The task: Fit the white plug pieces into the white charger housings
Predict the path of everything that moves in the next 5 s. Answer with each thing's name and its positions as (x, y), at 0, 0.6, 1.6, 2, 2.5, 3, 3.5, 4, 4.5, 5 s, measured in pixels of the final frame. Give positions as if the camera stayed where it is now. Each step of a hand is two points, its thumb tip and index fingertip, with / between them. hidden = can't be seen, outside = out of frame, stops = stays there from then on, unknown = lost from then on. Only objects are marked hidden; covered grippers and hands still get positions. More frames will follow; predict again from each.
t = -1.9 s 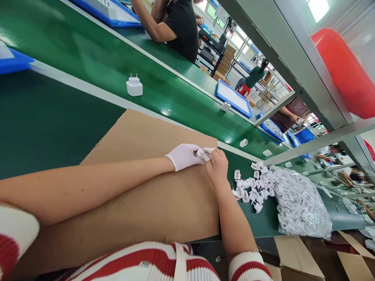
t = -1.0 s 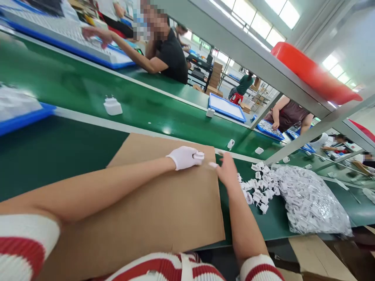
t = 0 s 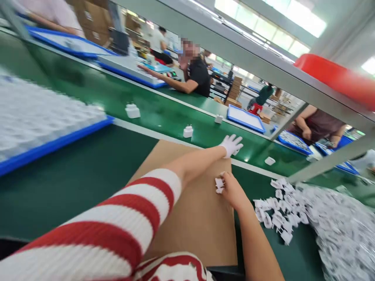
white charger housing: (234, 159) (222, 162) (207, 169) (215, 174) (215, 154) (183, 138) (144, 119) stops
white plug piece: (220, 185) (247, 187) (205, 167) (226, 174) (228, 154) (218, 146) (208, 137) stops
white charger housing: (270, 161) (270, 161) (270, 161) (270, 161) (270, 161) (270, 161) (236, 149) (227, 172) (220, 169) (216, 168)
white plug piece: hidden hidden hidden hidden hidden (254, 179) (230, 175) (233, 170) (229, 170) (222, 169)
left hand: (226, 153)/(239, 147) (218, 165)/(217, 164) (218, 176)/(216, 175) (213, 175)/(210, 174) (212, 153)/(207, 153) (205, 136)/(195, 120) (231, 151)/(230, 146) (219, 172)/(222, 172) (221, 173)/(220, 168) (222, 174)/(218, 172)
right hand: (219, 189)/(216, 180) (226, 174)/(229, 165) (221, 176)/(214, 175) (218, 178)/(213, 174) (257, 174)/(263, 169) (255, 184)/(251, 179) (225, 173)/(232, 172) (228, 170)/(230, 166) (228, 167)/(230, 161) (222, 169)/(219, 162)

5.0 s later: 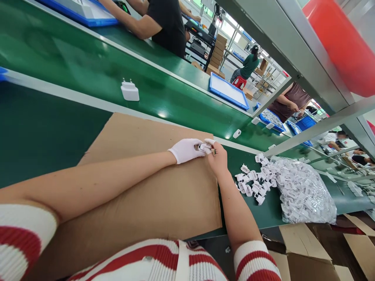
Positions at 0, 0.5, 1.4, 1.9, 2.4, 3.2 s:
white charger housing: (200, 148) (200, 147) (198, 137) (182, 122) (166, 109) (166, 109)
white plug piece: (206, 148) (205, 147) (199, 132) (183, 117) (166, 102) (166, 102)
white charger housing: (237, 133) (237, 133) (237, 133) (237, 133) (225, 138) (200, 148)
white plug piece: hidden hidden hidden hidden (228, 164) (216, 151)
left hand: (206, 153)/(202, 152) (207, 152)/(201, 152) (203, 142)/(199, 139) (189, 111)/(175, 95) (207, 134)/(210, 129) (202, 153)/(201, 147)
right hand: (207, 148)/(203, 141) (210, 151)/(201, 144) (229, 148)/(235, 140) (235, 160)/(233, 153) (227, 164)/(225, 159) (213, 151)/(211, 147)

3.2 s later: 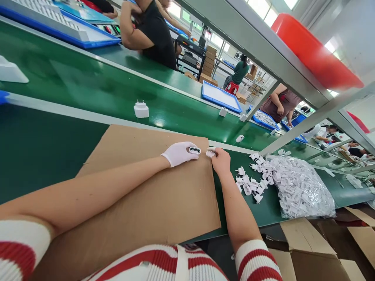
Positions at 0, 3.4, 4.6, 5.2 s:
white charger housing: (195, 151) (105, 97) stops
white plug piece: (210, 153) (102, 90) stops
white charger housing: (240, 138) (196, 156) hidden (194, 155)
white plug piece: hidden (212, 152) (198, 154) (198, 154)
right hand: (208, 154)/(206, 150) (206, 147)/(207, 150) (207, 159)/(202, 160) (207, 158)/(201, 158)

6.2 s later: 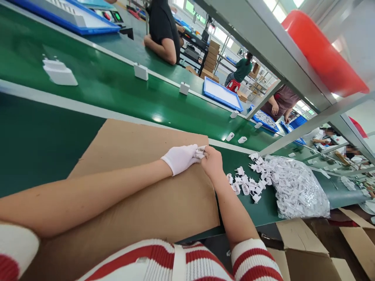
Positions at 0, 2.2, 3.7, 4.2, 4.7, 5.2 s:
white charger housing: (198, 155) outside stops
white plug piece: (202, 152) outside stops
white charger housing: (230, 137) (200, 155) hidden (155, 110) stops
white plug piece: hidden (215, 155) hidden (155, 105) stops
white charger housing: (242, 140) (242, 140) (242, 140) (208, 133) (201, 145) (197, 155)
white plug piece: hidden hidden hidden (196, 152) (183, 157) (208, 153)
right hand: (204, 158)/(198, 155) (210, 153)/(213, 150) (239, 166)/(238, 161) (209, 161)/(209, 156) (197, 169)/(200, 164) (208, 153)/(210, 152)

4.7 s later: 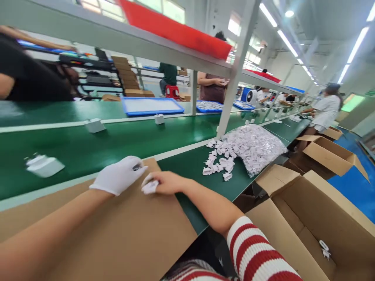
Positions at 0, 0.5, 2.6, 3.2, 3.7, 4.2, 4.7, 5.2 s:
white charger housing: (137, 167) (154, 176) (86, 158) stops
white plug piece: (150, 187) (176, 165) hidden (71, 153) stops
white plug piece: hidden hidden hidden (165, 165) (155, 178) (153, 179) (150, 180) (138, 192)
left hand: (146, 165)/(141, 168) (150, 181)/(153, 172) unknown
right hand: (149, 191)/(148, 186) (148, 170)/(155, 167) (198, 160)/(207, 152) (166, 169)/(159, 161) (151, 181)/(158, 171) (152, 180)/(156, 176) (149, 182)/(149, 181) (132, 196)/(131, 194)

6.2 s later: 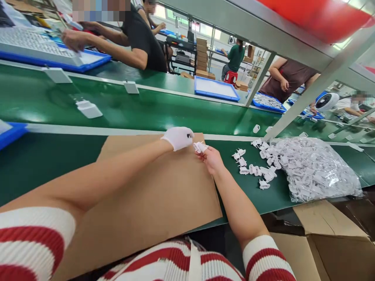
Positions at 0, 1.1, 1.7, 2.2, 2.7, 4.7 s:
white charger housing: (190, 137) (195, 156) (190, 158) (189, 152) (201, 165) hidden
white plug piece: (200, 148) (184, 156) (185, 157) (179, 146) (176, 153) hidden
left hand: (190, 140)/(192, 139) (190, 160)/(185, 161) (186, 160)/(183, 160) (186, 152)/(184, 155) unknown
right hand: (196, 145)/(197, 146) (189, 156)/(180, 152) (191, 159)/(183, 155) (181, 162)/(184, 142) (181, 173)/(176, 156) (231, 153)/(233, 148)

